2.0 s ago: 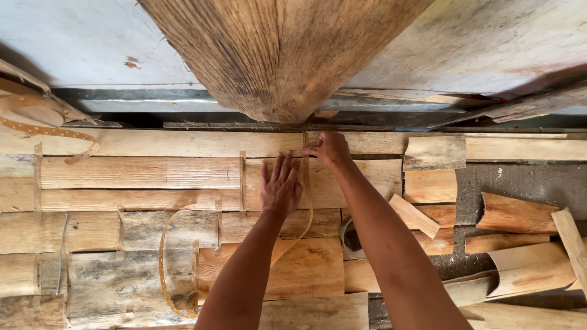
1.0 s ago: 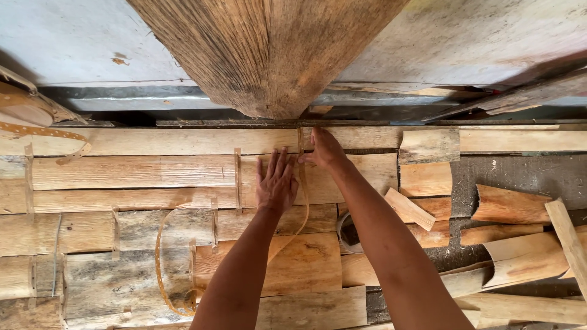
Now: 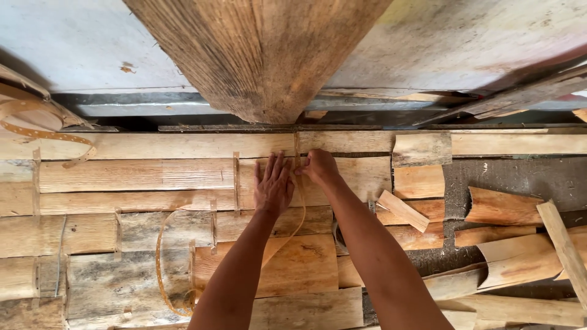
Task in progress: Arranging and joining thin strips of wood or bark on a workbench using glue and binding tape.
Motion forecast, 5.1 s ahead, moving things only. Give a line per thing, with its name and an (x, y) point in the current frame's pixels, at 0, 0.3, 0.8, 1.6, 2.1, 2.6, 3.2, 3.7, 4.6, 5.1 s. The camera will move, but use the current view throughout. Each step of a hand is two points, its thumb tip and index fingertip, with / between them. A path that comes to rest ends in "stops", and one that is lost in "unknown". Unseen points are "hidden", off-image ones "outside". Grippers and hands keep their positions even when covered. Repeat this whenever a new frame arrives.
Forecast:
long perforated brown tape strip: (303, 204) (302, 201) (295, 184) (292, 189) (295, 193) (301, 190) (200, 289) (278, 158) stops
left hand: (289, 180)/(289, 158) (293, 182)/(287, 177) (300, 198)/(293, 200) (285, 200)/(292, 214) (297, 212)/(295, 220) (315, 211)/(309, 214) (290, 206)/(289, 207) (284, 167)/(282, 148) stops
right hand: (297, 173)/(310, 167) (298, 160)/(307, 163) (292, 173)/(307, 164) (291, 172)/(306, 164) (290, 173)/(305, 166) (289, 173)/(307, 163) (290, 173)/(306, 165) (290, 171)/(305, 167) (305, 157)/(308, 159) (299, 151)/(312, 150)

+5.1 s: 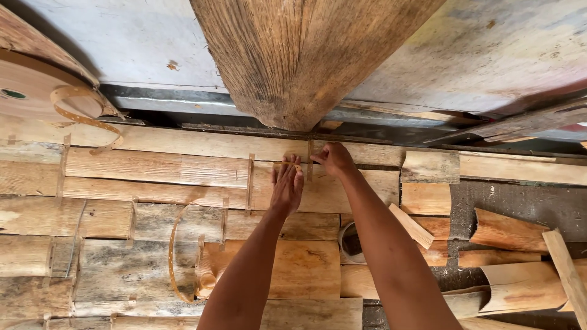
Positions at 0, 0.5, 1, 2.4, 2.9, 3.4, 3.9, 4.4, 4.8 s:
long perforated brown tape strip: (295, 166) (299, 165) (301, 163) (306, 152) stops
right hand: (312, 158)/(324, 159) (313, 160)/(324, 155) (306, 163)/(324, 158) (306, 145)/(327, 155) (307, 136)/(329, 149) (312, 164)/(324, 152) (311, 171)/(326, 151) (308, 179)/(324, 148) (309, 180)/(325, 154)

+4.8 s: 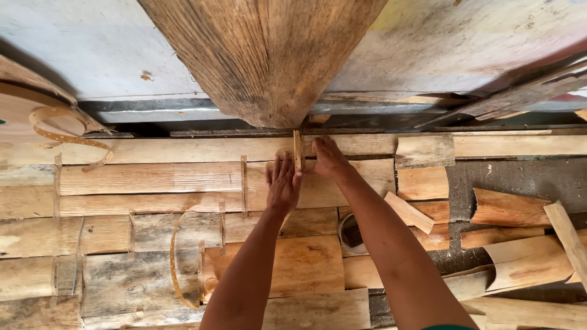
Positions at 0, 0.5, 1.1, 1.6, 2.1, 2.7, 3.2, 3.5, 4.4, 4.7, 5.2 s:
long perforated brown tape strip: (297, 150) (297, 151) (293, 148) (274, 158) (290, 226) (313, 273) (295, 275) (300, 278) (292, 249) (300, 240) (302, 232)
red utility knife: hidden hidden (374, 215) (374, 215) (374, 215) (374, 215) (374, 215) (374, 215) (365, 221) (354, 222) (380, 204)
small narrow wood offcut: (409, 212) (409, 212) (409, 212) (409, 212) (409, 212) (409, 212) (409, 212) (409, 212) (409, 212) (409, 212) (378, 207)
left hand: (299, 173)/(292, 156) (299, 172)/(292, 155) (297, 169)/(290, 155) (283, 179)/(286, 177) (292, 238)/(296, 244) (302, 293)/(304, 294) (282, 298)/(287, 295) (284, 304)/(283, 301) (295, 278)/(295, 275) (308, 265)/(308, 264) (312, 259)/(312, 259)
right hand: (303, 176)/(316, 149) (304, 167)/(317, 150) (310, 178)/(317, 158) (325, 180)/(332, 165) (314, 245)/(314, 240) (308, 287)/(303, 287) (291, 294)/(286, 293) (291, 296)/(287, 297) (367, 251)/(381, 238) (363, 248)/(377, 230) (390, 228)/(401, 217)

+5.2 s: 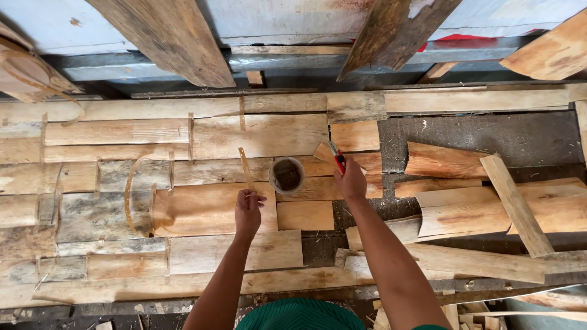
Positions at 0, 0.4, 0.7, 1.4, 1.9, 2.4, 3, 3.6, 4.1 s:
long perforated brown tape strip: (246, 169) (246, 163) (247, 160) (248, 157) (247, 161) (247, 163) (268, 159) stops
red utility knife: (338, 159) (341, 161) (351, 143) (354, 130) stops
small narrow wood offcut: (326, 154) (327, 155) (338, 136) (345, 120) (352, 125) stops
clear plastic cup with dark sponge: (287, 175) (287, 175) (287, 175) (287, 175) (286, 175) (306, 139) (312, 131) stops
left hand: (254, 192)/(256, 194) (254, 186)/(256, 189) (255, 183)/(257, 187) (254, 181)/(257, 184) (254, 184)/(256, 187) (253, 186)/(255, 187) (270, 181)/(270, 184) stops
right hand: (334, 170)/(344, 161) (337, 170)/(348, 162) (343, 151)/(357, 143) (336, 144)/(344, 134) (302, 170)/(304, 164) (322, 141)/(324, 138) (338, 157)/(344, 149) (354, 167)/(377, 155) (353, 169)/(378, 156)

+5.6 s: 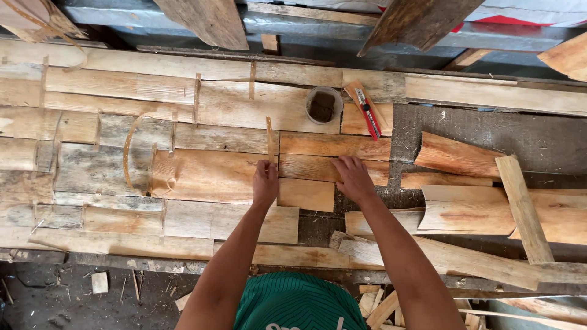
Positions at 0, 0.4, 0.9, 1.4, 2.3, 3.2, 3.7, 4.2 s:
right hand: (338, 184)/(333, 158) (340, 186)/(333, 157) (339, 185)/(333, 158) (339, 186)/(332, 158) (339, 186)/(332, 159) (333, 191)/(347, 184) (332, 193)/(342, 186) (332, 193)/(342, 189)

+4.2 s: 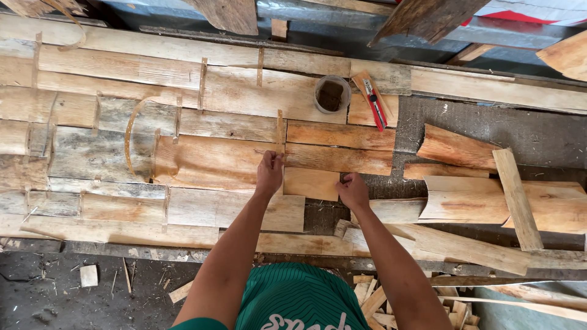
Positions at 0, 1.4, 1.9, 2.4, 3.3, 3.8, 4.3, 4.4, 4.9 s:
right hand: (336, 183)/(346, 179) (334, 179)/(340, 174) (293, 204)/(293, 194) (294, 203)/(294, 196) (300, 187)/(303, 163) (298, 184)/(301, 163) (295, 180)/(300, 162) (296, 179)/(300, 162) (295, 172)/(299, 159)

